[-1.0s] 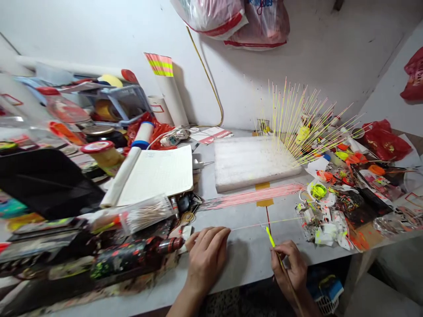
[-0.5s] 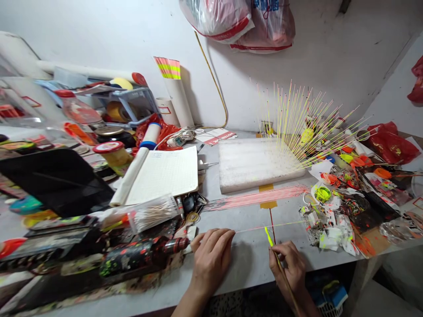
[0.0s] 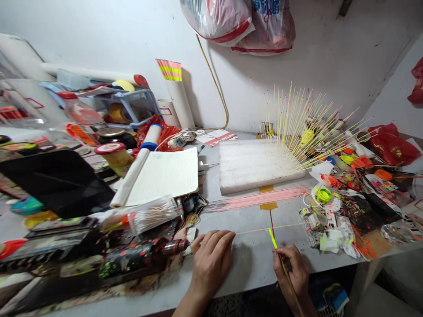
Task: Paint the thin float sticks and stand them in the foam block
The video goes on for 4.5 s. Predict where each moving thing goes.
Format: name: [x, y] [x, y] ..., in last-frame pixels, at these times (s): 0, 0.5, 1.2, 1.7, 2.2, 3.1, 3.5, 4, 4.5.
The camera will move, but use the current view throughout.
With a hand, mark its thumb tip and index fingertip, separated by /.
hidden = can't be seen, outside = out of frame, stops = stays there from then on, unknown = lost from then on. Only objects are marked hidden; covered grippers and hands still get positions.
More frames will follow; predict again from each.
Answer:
paintbrush with neon yellow tip: [284, 268] [269, 273] [272, 273] [261, 278] [255, 277] [256, 275] [260, 275] [247, 288] [239, 288]
thin float stick: [264, 229] [264, 230] [264, 231] [263, 231] [262, 233] [262, 233] [262, 234] [250, 232] [252, 235]
left hand: [229, 237]/[235, 236] [227, 239]/[235, 237] [228, 239]/[235, 238] [227, 240]/[235, 238] [226, 242]/[235, 239] [225, 244]/[235, 240] [226, 243]/[236, 239] [206, 245]/[219, 240] [210, 246]/[221, 241]
right hand: [278, 254]/[275, 255] [264, 262]/[260, 262] [266, 257]/[262, 259] [257, 267]/[252, 268] [251, 264]/[245, 263] [252, 266]/[247, 268] [255, 264]/[250, 265] [243, 276]/[236, 278] [237, 268]/[229, 270]

